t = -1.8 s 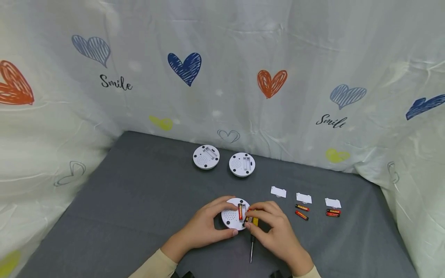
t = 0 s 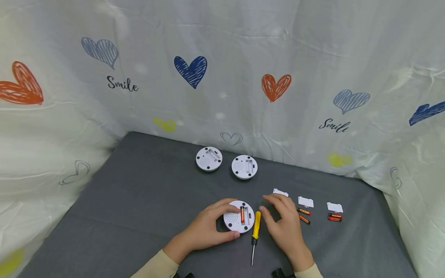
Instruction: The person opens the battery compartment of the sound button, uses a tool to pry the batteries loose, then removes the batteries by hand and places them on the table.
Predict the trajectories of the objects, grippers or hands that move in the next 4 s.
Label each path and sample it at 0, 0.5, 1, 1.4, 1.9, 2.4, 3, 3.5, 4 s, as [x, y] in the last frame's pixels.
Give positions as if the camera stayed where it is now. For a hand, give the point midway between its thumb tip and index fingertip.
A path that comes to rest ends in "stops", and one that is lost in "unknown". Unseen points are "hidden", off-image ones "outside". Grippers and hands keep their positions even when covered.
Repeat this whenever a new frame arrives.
round white sound button: [239, 216] [239, 218] [239, 218] [239, 218] [240, 218] [240, 217] [240, 218] [239, 216] [232, 209]
red and black battery: [243, 215] [243, 217] [244, 218] [245, 216] [246, 215] [261, 206] [276, 208] stops
left hand: [227, 220] [228, 222] [228, 221] [228, 221] [228, 221] [228, 221] [228, 221] [227, 221] [221, 213]
right hand: [247, 201] [229, 214] [229, 214] [230, 212] [232, 211] [245, 205] [260, 205] stops

